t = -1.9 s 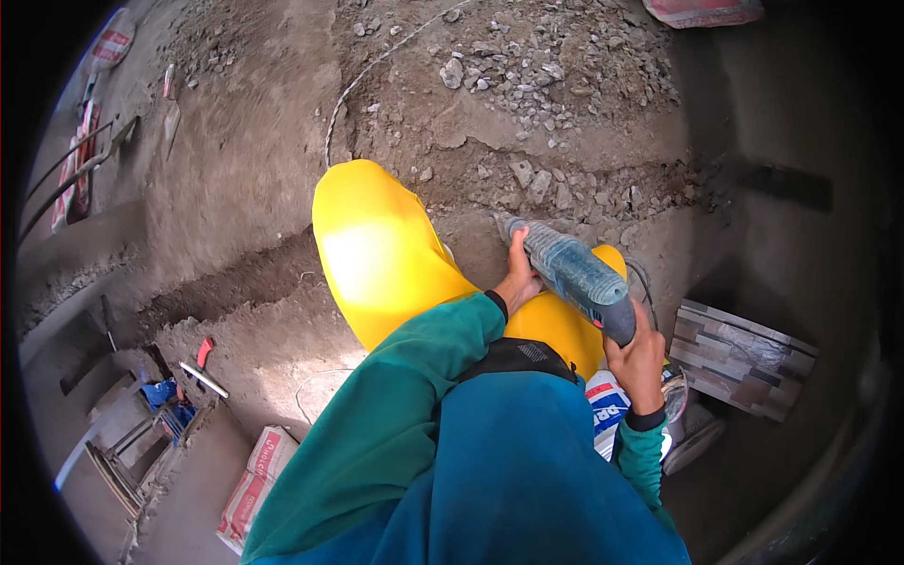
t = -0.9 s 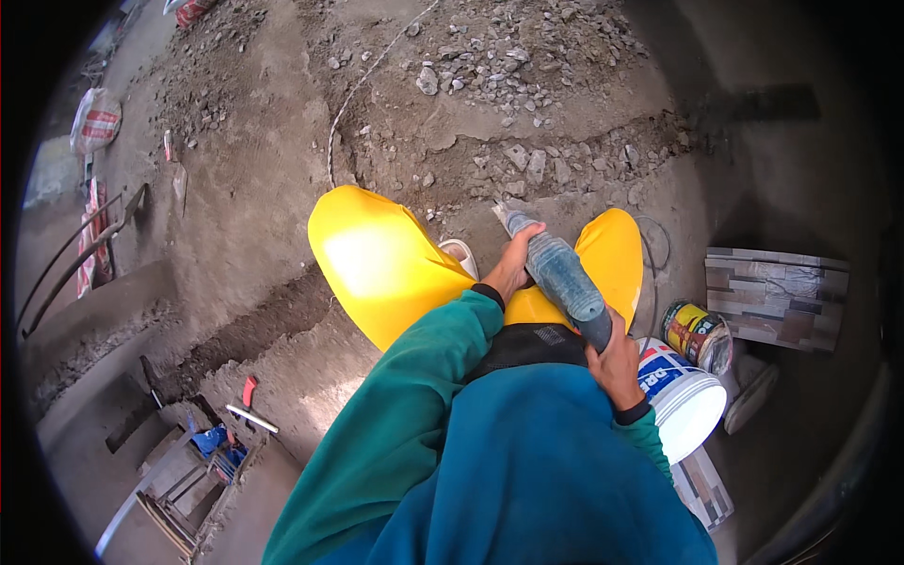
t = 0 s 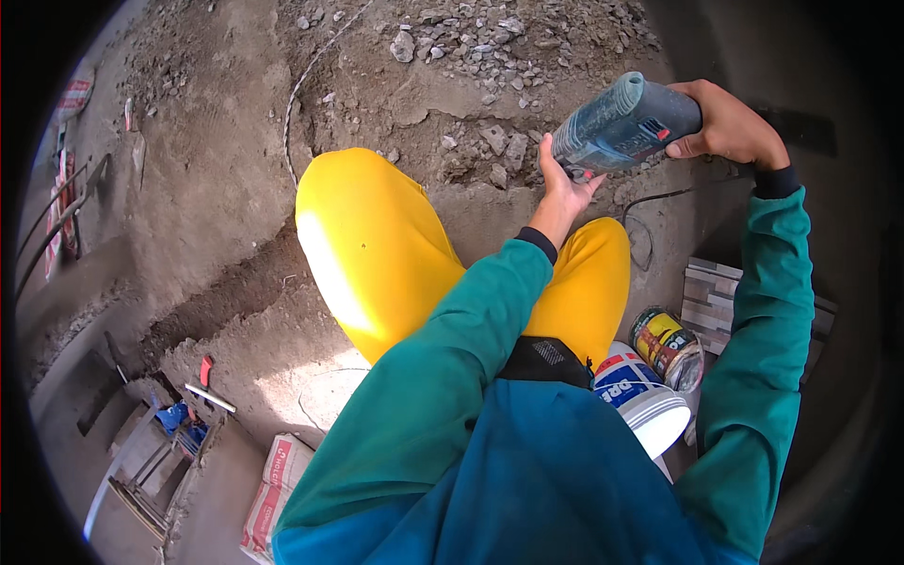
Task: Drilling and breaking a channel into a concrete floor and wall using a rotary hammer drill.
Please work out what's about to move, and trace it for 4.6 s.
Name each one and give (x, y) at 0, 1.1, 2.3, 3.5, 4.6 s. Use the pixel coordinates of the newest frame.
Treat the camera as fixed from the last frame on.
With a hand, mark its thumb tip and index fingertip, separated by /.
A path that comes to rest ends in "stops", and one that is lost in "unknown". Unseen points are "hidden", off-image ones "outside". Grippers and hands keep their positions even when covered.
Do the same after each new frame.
blue Bosch rotary hammer drill: (619, 127) (662, 210) (619, 49) (675, 154) (677, 190)
left hand: (543, 135)/(573, 139) (609, 144)/(621, 161) (552, 59)/(575, 69) (615, 115)/(632, 126) (602, 155)/(629, 169)
right hand: (674, 154)/(660, 113) (704, 288)/(715, 260) (674, 61)/(677, 54) (711, 193)/(713, 174) (723, 241)/(732, 204)

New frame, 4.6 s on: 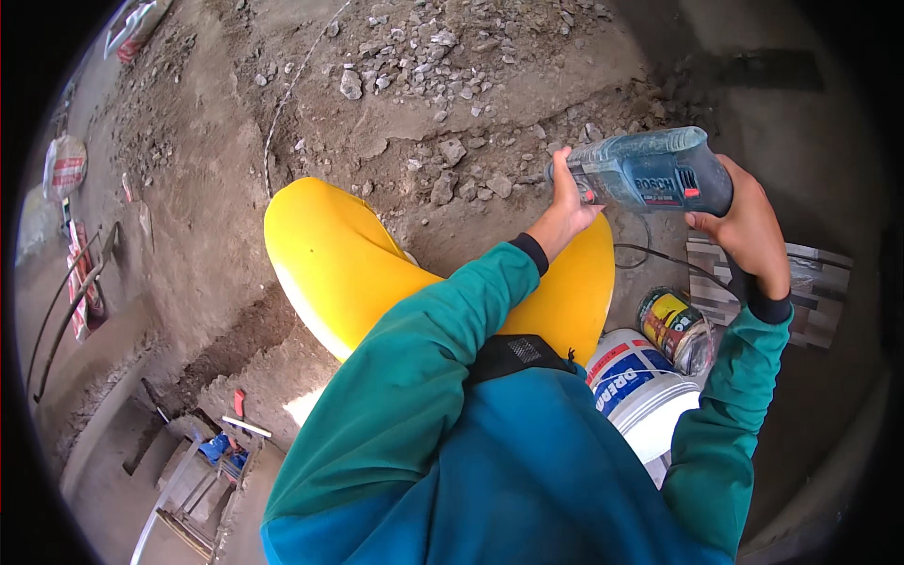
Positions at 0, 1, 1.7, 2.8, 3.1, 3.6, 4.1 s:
blue Bosch rotary hammer drill: (643, 171) (373, 101) (290, 89) (317, 84) (314, 92) (334, 64) (314, 80)
white twisted electrical cord: (287, 93) (287, 93) (287, 93) (287, 93) (306, 204) (313, 208) (380, 184)
left hand: (564, 147)/(597, 155) (322, 129)/(375, 104) (215, 314)/(189, 289) (241, 279)/(222, 274) (365, 305)/(348, 312) (360, 302)/(347, 304) (430, 310)/(424, 312)
right hand: (694, 221)/(701, 177) (411, 117)/(375, 69) (314, 53)/(317, 39) (341, 32)/(324, 10) (345, 41)/(312, 17) (371, 1)/outside (332, 24)/(299, 8)

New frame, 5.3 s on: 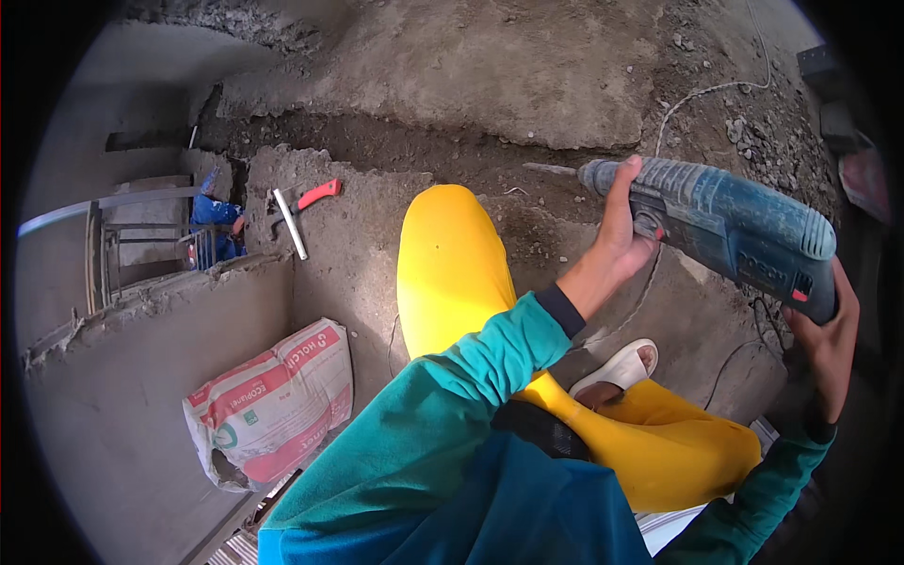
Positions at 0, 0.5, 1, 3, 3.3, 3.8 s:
blue Bosch rotary hammer drill: (720, 226) (600, 161) (605, 202) (541, 184) (530, 163) (592, 131)
left hand: (629, 156)/(662, 170) (526, 152)/(556, 155) (540, 175)/(559, 180) (479, 156)/(492, 167) (459, 131)/(482, 141) (524, 132)/(558, 138)
right hand: (795, 309)/(814, 248) (648, 192)/(651, 170) (654, 237)/(662, 201) (578, 207)/(581, 185) (577, 198)/(586, 161) (657, 127)/(657, 110)

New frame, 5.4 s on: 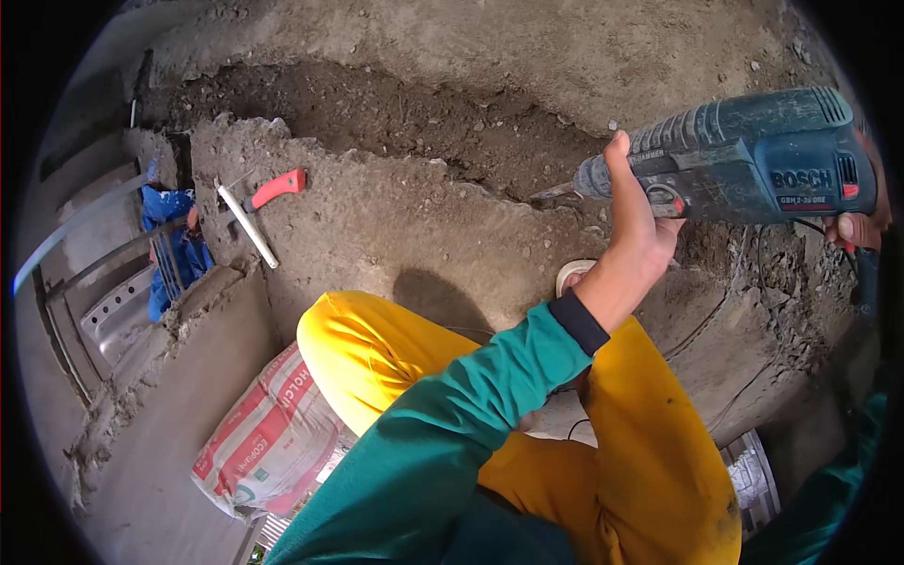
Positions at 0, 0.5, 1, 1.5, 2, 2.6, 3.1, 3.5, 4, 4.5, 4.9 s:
blue Bosch rotary hammer drill: (742, 161) (724, 282) (771, 260) (683, 269) (756, 328) (731, 306) (700, 301) (800, 311) (759, 262) (724, 333) (797, 356)
left hand: (615, 131)/(664, 138) (643, 209)/(654, 215) (669, 168)/(694, 183) (624, 186)/(635, 204) (719, 233)/(719, 249) (689, 226)/(685, 237) (634, 212)/(648, 229) (755, 234)/(775, 256) (697, 203)/(707, 219) (696, 265)/(692, 278) (749, 271)/(763, 293)
right hand: (837, 230)/(834, 198) (767, 368)/(788, 326) (835, 368)/(861, 313) (724, 343)/(732, 326) (787, 431)/(796, 392) (765, 365)/(764, 361) (743, 377)/(742, 350) unknown

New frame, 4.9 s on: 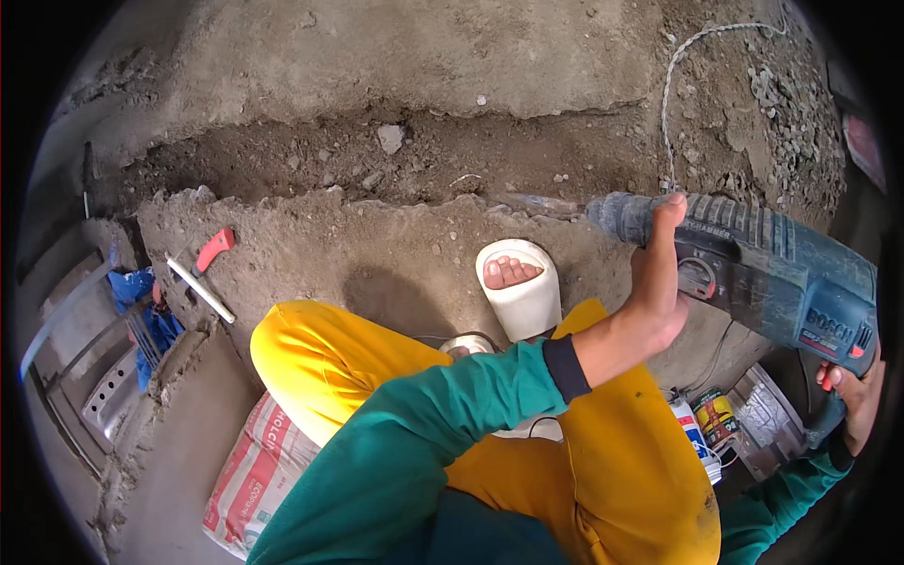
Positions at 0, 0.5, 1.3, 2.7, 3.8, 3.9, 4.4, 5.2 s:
blue Bosch rotary hammer drill: (763, 271) (689, 258) (777, 277) (745, 357) (759, 332) (777, 342) (736, 135) (747, 323)
left hand: (669, 194)/(698, 213) (574, 190)/(618, 192) (653, 177)/(700, 189) (707, 246)/(706, 252) (674, 212)/(698, 225) (698, 229)/(712, 243) (589, 72)/(632, 77) (682, 227)/(677, 244)
right hand: (830, 370)/(848, 307) (746, 362)/(781, 278) (838, 390)/(869, 292) (740, 447)/(768, 418) (786, 427)/(810, 380) (807, 441)/(827, 397) (818, 250)/(830, 181) (770, 407)/(780, 383)

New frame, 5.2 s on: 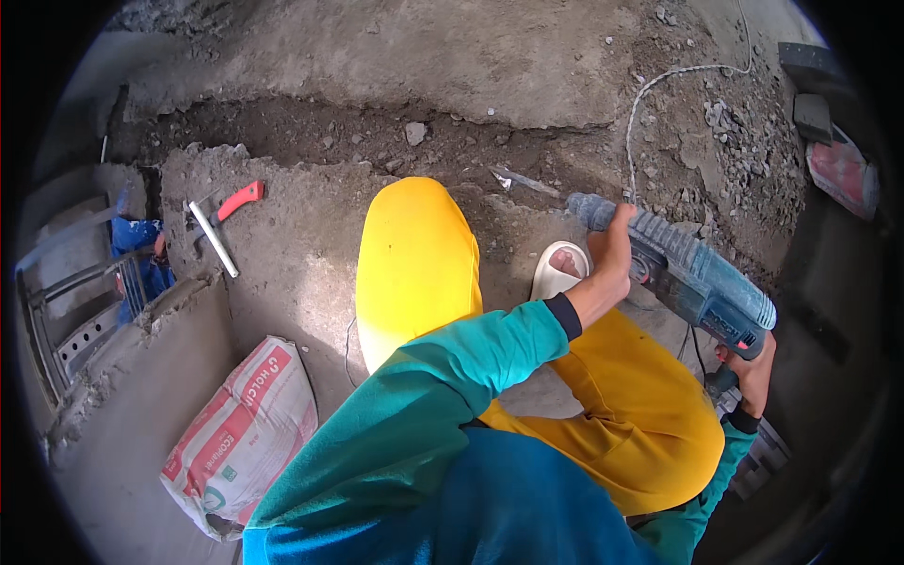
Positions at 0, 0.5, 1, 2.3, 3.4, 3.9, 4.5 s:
blue Bosch rotary hammer drill: (688, 277) (604, 197) (626, 258) (617, 255) (655, 307) (640, 247) (673, 293)
left hand: (627, 206)/(626, 226) (532, 130)/(549, 141) (556, 190)/(559, 209) (540, 182)/(564, 195) (621, 230)/(615, 251) (592, 188)/(600, 204) (610, 216)/(623, 231)
right hand: (724, 347)/(728, 327) (639, 264)/(659, 230) (664, 317)/(671, 297) (664, 318)/(673, 290) (693, 360)/(687, 341) (679, 286)/(679, 292) (712, 358)/(711, 336)

